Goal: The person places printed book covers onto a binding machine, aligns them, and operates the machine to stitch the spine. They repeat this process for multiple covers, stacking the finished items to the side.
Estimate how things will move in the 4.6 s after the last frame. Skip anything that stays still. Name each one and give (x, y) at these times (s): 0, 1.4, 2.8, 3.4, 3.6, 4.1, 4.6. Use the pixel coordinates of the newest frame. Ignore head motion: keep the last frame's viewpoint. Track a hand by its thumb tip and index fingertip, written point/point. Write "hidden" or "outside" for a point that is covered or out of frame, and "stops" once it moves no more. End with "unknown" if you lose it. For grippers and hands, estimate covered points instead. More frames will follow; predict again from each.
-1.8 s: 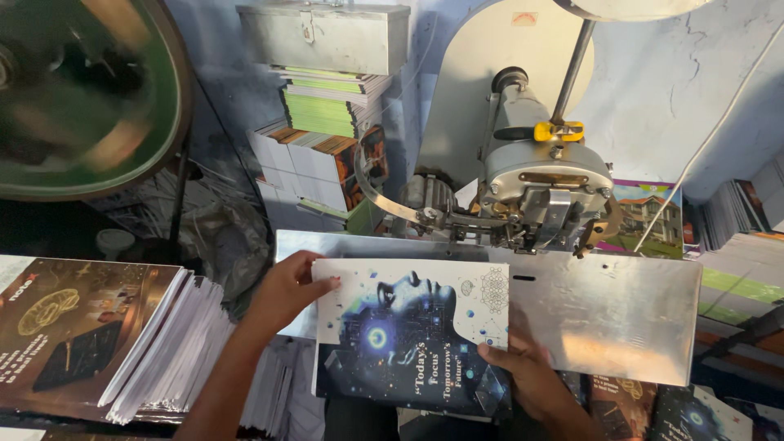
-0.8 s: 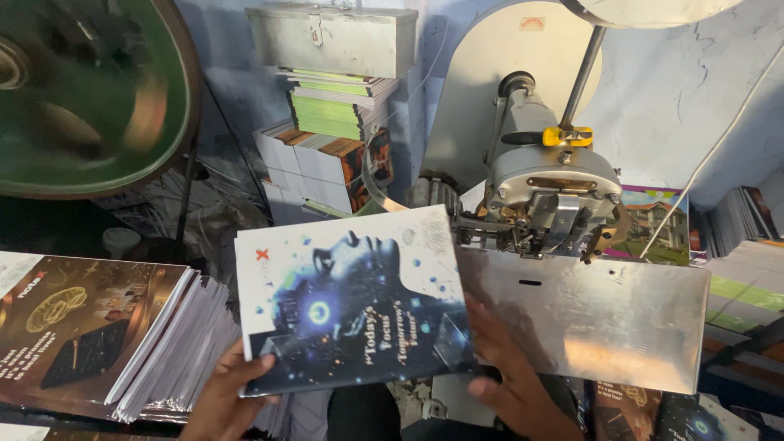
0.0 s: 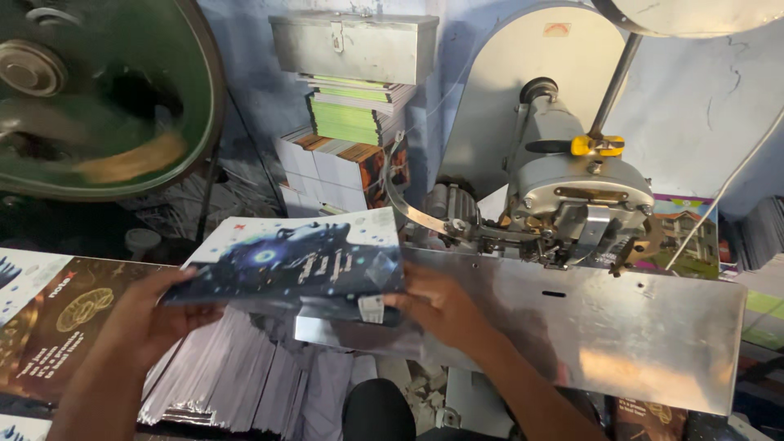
blue cosmic-cover notebook: (294, 263) (365, 301) (476, 317) (492, 320) (493, 321) (517, 323) (552, 329)
left hand: (187, 265)/(210, 272) (294, 253)/(297, 257) (407, 258)/(392, 274) (425, 260)/(411, 274) (425, 260)/(410, 273) (449, 262)/(433, 275) (481, 267)/(462, 287)
right hand: (389, 301)/(378, 286) (443, 274)/(444, 283) (562, 285)/(588, 259) (582, 293)/(585, 259) (580, 295)/(585, 261) (559, 288)/(571, 262) (593, 292)/(611, 271)

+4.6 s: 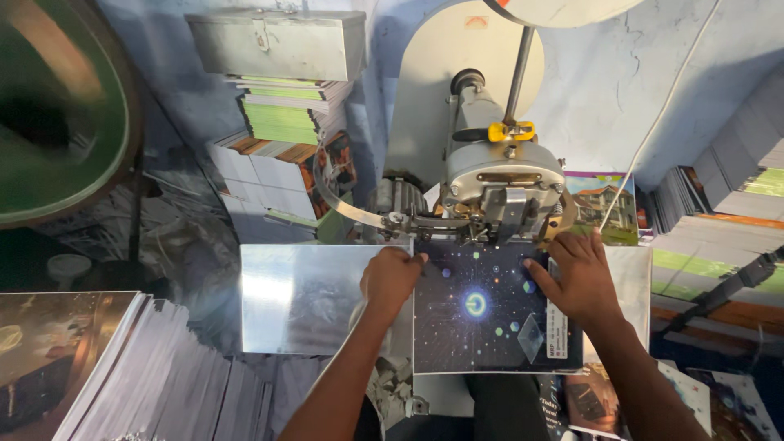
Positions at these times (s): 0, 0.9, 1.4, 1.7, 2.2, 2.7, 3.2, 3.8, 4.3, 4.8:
blue cosmic-cover notebook: (496, 306) (539, 309) (554, 311) (552, 312) (561, 310) (613, 299) (692, 317) (701, 322) (719, 326) (759, 349)
left hand: (426, 255)/(410, 276) (466, 265)/(450, 287) (479, 272)/(467, 291) (477, 273)/(464, 292) (489, 283)/(468, 294) (610, 321)/(579, 328) (713, 314)/(715, 327) (674, 302)/(684, 305) (686, 321)/(680, 312) (645, 317)/(622, 296)
right hand: (529, 266)/(545, 245) (518, 257)/(523, 243) (532, 262)/(537, 242) (530, 262)/(536, 253) (568, 284)/(564, 238) (650, 297)/(644, 269) (717, 362)/(713, 325) outside/(769, 391) outside outside

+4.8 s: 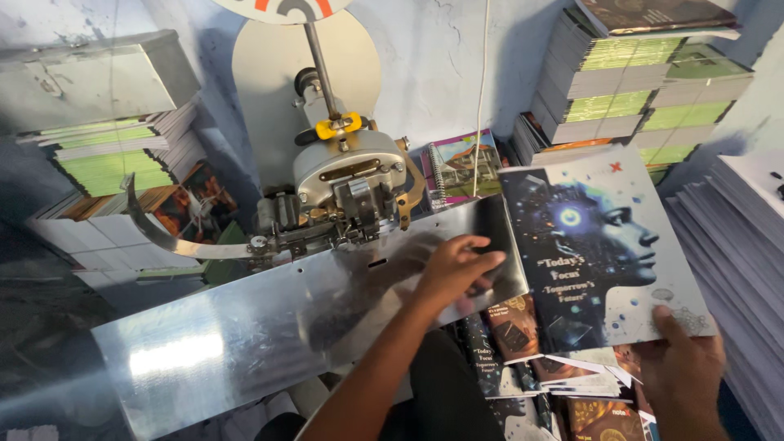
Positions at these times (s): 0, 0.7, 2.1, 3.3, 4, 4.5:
blue cosmic-cover notebook: (603, 249) (525, 325) stops
left hand: (498, 259)/(484, 245) (454, 271)/(451, 262) (303, 325)/(301, 309) outside outside outside
right hand: (662, 312)/(670, 299) (593, 347)/(599, 359) (357, 308)/(345, 275) (332, 318)/(321, 282) stops

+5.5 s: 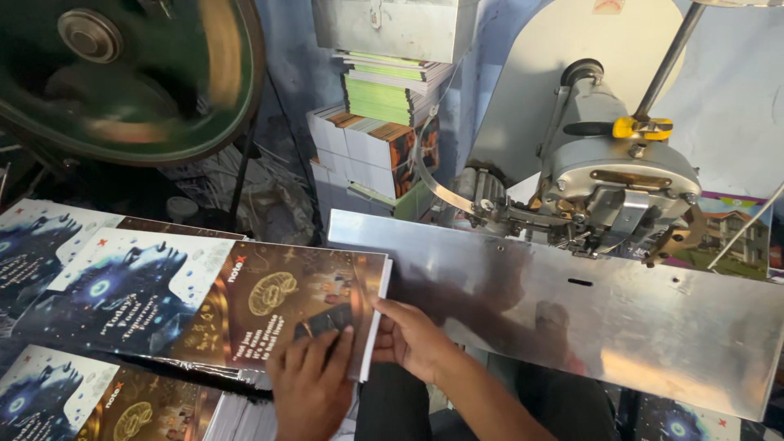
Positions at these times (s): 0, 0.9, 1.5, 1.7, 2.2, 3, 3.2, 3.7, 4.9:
long brown and blue double-cover booklet: (202, 300) (303, 306) (340, 311) (342, 313) (350, 311) (349, 318) (350, 319) (351, 320) (353, 330)
left hand: (346, 365)/(348, 330) (329, 262)/(335, 244) (358, 265)/(363, 245) (358, 264)/(364, 242) (365, 264)/(368, 245) (292, 248)/(271, 246) (262, 239)/(245, 246) (328, 270)/(304, 263) (154, 310)/(155, 329)
right hand: (380, 298)/(357, 312) (473, 318)/(463, 301) (514, 323)/(500, 306) (514, 324)/(502, 307) (520, 318)/(518, 285) (522, 363)/(508, 353) (521, 360)/(510, 359) (523, 359)/(516, 364) (540, 345)/(530, 342)

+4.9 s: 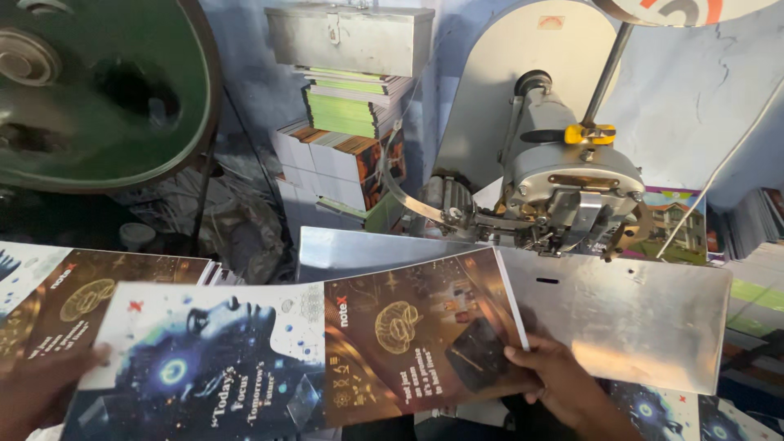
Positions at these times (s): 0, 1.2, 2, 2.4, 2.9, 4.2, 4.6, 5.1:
long brown and blue double-cover booklet: (325, 355) (299, 311) (247, 306) (163, 283) (228, 238) (339, 275) (373, 275) (392, 292)
left hand: (107, 357)/(110, 378) (62, 314)/(65, 301) outside outside (26, 164)/(19, 152) (229, 197)/(236, 186) (263, 201)/(267, 189) (267, 230)/(271, 218)
right hand: (511, 348)/(501, 347) (576, 288)/(512, 315) (492, 310)/(475, 325) (402, 315)/(386, 311) (416, 256)/(398, 254) (502, 254)/(510, 270) (538, 255)/(544, 278) (550, 265)/(567, 290)

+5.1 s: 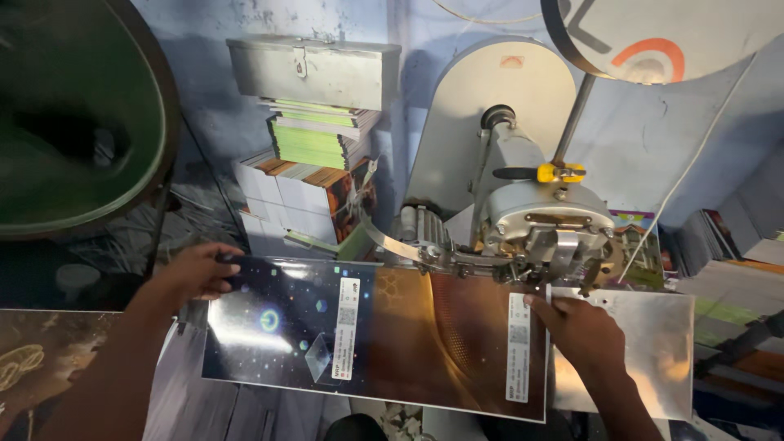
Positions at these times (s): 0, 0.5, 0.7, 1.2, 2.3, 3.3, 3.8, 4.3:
long brown and blue double-cover booklet: (371, 333) (378, 339) (378, 338) (380, 336) (426, 340) (463, 343) (486, 346) (495, 349)
left hand: (236, 269)/(240, 256) (244, 277)/(248, 261) (244, 277)/(248, 261) (244, 279)/(247, 262) (287, 284)/(287, 264) (324, 285)/(318, 264) (343, 289)/(336, 269) (350, 294)/(330, 273)
right hand: (529, 301)/(547, 324) (543, 315)/(549, 292) (542, 316)/(552, 288) (540, 312)/(552, 282) (591, 312)/(600, 282) (628, 318)/(637, 283) (652, 319)/(661, 286) (657, 319)/(671, 288)

